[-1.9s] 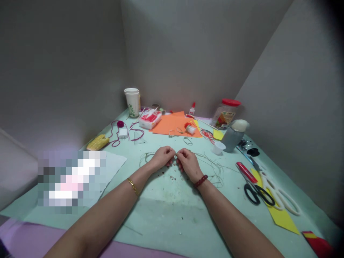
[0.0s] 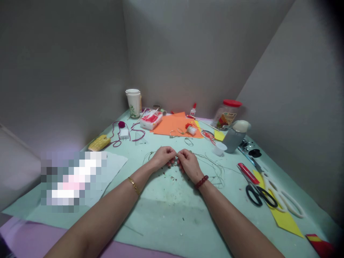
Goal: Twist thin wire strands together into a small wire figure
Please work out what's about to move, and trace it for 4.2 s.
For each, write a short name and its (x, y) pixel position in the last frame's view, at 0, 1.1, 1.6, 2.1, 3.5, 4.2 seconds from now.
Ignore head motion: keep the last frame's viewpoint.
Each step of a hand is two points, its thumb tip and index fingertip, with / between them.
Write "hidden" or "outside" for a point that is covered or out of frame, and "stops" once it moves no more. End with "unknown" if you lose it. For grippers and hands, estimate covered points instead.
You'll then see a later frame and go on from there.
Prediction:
thin green beaded wire strand: (177, 158) (176, 157) (178, 158) (179, 159) (177, 171) (176, 172)
left hand: (177, 154)/(176, 156) (177, 153)/(175, 156) (175, 158)/(176, 159) (178, 159)/(180, 158) (175, 158)/(178, 160) (178, 170)/(176, 175)
right hand: (178, 155)/(179, 159) (178, 155)/(179, 159) (179, 161)/(178, 164) (178, 161)/(179, 165) (179, 178)/(180, 184) (175, 178)/(177, 186)

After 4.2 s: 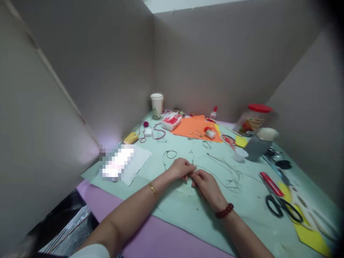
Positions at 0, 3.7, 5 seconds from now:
left hand: (194, 168)/(192, 172) (104, 182)/(110, 174) (107, 182)/(113, 173)

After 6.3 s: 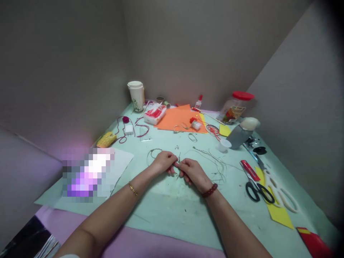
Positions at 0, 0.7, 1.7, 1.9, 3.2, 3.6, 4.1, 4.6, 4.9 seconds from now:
left hand: (177, 159)/(178, 162) (126, 159)/(128, 157) (105, 171)/(93, 157) (105, 167)/(95, 155) (173, 160)/(173, 162) (183, 159)/(179, 163) (182, 160)/(178, 163) (180, 162)/(178, 161) (180, 161)/(178, 163)

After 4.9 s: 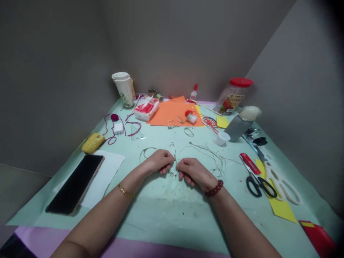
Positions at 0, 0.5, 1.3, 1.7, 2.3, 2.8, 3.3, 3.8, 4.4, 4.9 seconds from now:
left hand: (175, 161)/(173, 163) (174, 163)/(174, 164) (176, 163)/(173, 165) (174, 165)/(173, 161) (175, 163)/(173, 166) (175, 161)/(174, 164) (176, 163)/(174, 166) (180, 164)/(178, 169) (177, 166)/(180, 166) (174, 150)/(172, 154)
right hand: (178, 168)/(180, 173) (184, 163)/(184, 166) (179, 166)/(182, 175) (179, 161)/(178, 164) (180, 162)/(179, 164) (180, 163)/(181, 167) (182, 163)/(184, 170) (181, 167)/(183, 172) (183, 167)/(186, 170) (184, 167)/(185, 170)

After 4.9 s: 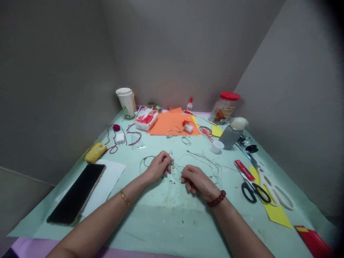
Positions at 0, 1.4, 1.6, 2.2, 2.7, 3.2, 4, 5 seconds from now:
thin green beaded wire strand: (176, 166) (178, 169) (176, 168) (174, 167) (174, 166) (176, 170) (175, 168) (176, 173)
left hand: (172, 158)/(171, 161) (171, 161)/(171, 164) (172, 161)/(172, 164) (171, 162)/(172, 164) (170, 159)/(171, 161) (177, 171)/(174, 178) (176, 166)/(172, 167) (175, 168)/(174, 170)
right hand: (182, 174)/(184, 178) (184, 170)/(186, 174) (181, 172)/(181, 176) (178, 176)/(179, 181) (179, 176)/(179, 182) (179, 175)/(178, 180) (178, 175)/(174, 179) (184, 193)/(182, 184)

